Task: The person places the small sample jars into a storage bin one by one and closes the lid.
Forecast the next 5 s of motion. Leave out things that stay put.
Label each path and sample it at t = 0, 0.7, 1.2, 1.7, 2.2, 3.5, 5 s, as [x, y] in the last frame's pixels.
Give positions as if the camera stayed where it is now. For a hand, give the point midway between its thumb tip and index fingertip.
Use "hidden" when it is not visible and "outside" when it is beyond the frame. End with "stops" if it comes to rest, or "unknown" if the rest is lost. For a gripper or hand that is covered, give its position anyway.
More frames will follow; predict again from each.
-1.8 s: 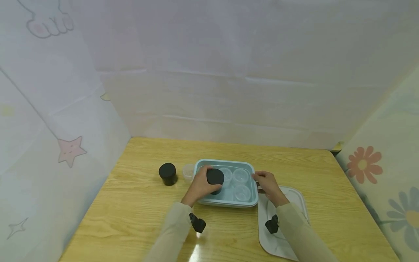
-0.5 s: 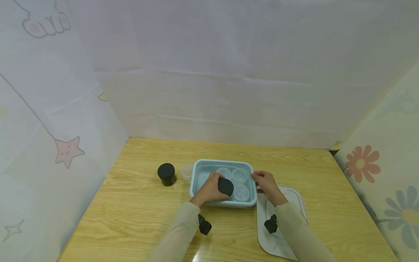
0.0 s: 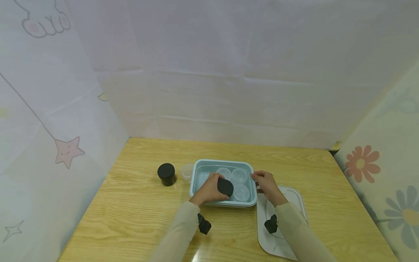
left hand: [232, 189] [231, 190] [231, 188] [223, 182] [210, 176] [172, 168] [170, 169]

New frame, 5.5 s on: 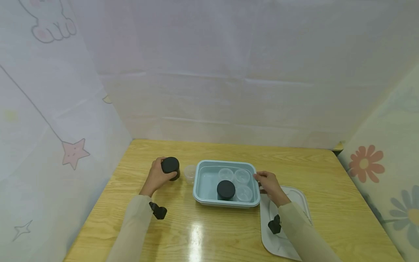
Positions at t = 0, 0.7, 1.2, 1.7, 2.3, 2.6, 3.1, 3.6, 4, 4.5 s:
black jar: [171, 167] [180, 161] [188, 157] [199, 158] [206, 165] [206, 166] [206, 168] [207, 170] [208, 173] [209, 174]
left hand: [174, 165] [184, 158] [192, 155] [204, 156] [211, 162] [211, 164] [211, 166] [212, 168] [212, 170] [212, 171]

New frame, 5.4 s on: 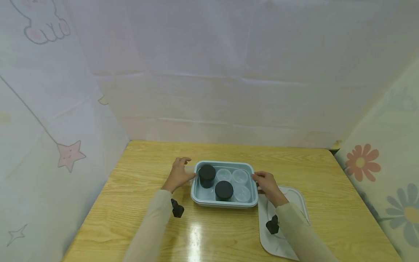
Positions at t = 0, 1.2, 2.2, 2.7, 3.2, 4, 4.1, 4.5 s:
clear plastic jar: hidden [188, 173] [184, 169] [184, 167] [187, 166] [195, 171] [197, 173] [200, 178]
left hand: [197, 168] [195, 173] [189, 168] [190, 165] [193, 164] [202, 171] [204, 172] [207, 177]

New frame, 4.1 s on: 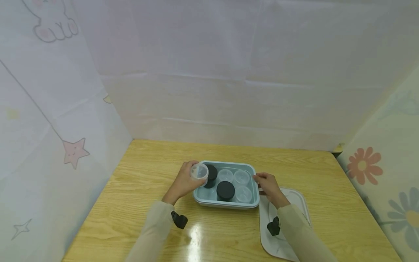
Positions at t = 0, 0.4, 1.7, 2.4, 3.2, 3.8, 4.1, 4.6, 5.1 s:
clear plastic jar: [200, 172] [202, 177] [205, 184] [206, 187] [208, 191] stops
left hand: [206, 172] [209, 177] [211, 185] [212, 187] [211, 184] [209, 181] [211, 185] [218, 195] [231, 207]
right hand: [259, 177] [259, 177] [259, 177] [259, 177] [259, 177] [263, 176] [267, 177] [277, 178] [288, 181]

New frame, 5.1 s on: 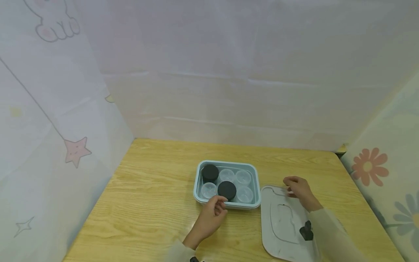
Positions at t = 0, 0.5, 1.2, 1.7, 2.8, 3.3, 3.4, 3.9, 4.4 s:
white bin lid: [288, 223] [288, 223] [288, 223] [289, 223] [293, 222] [296, 220] [294, 219] [279, 210] [263, 207]
left hand: [232, 207] [247, 225] [264, 245] [270, 248] [273, 246] [270, 235] [268, 231] [247, 211] [228, 204]
right hand: [290, 181] [298, 182] [305, 186] [308, 190] [315, 189] [323, 189] [323, 189] [313, 189] [302, 190]

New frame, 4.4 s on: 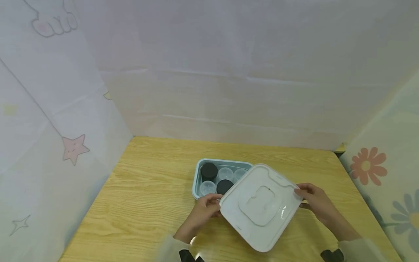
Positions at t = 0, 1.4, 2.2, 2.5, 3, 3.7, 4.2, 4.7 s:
white bin lid: [261, 205] [239, 204] [240, 203] [240, 201] [239, 197] [234, 188] [233, 185] [232, 180]
left hand: [226, 203] [203, 198] [204, 200] [203, 201] [202, 202] [199, 199] stops
right hand: [300, 189] [286, 194] [291, 194] [294, 192] [291, 186] [285, 175] [279, 166] [273, 161]

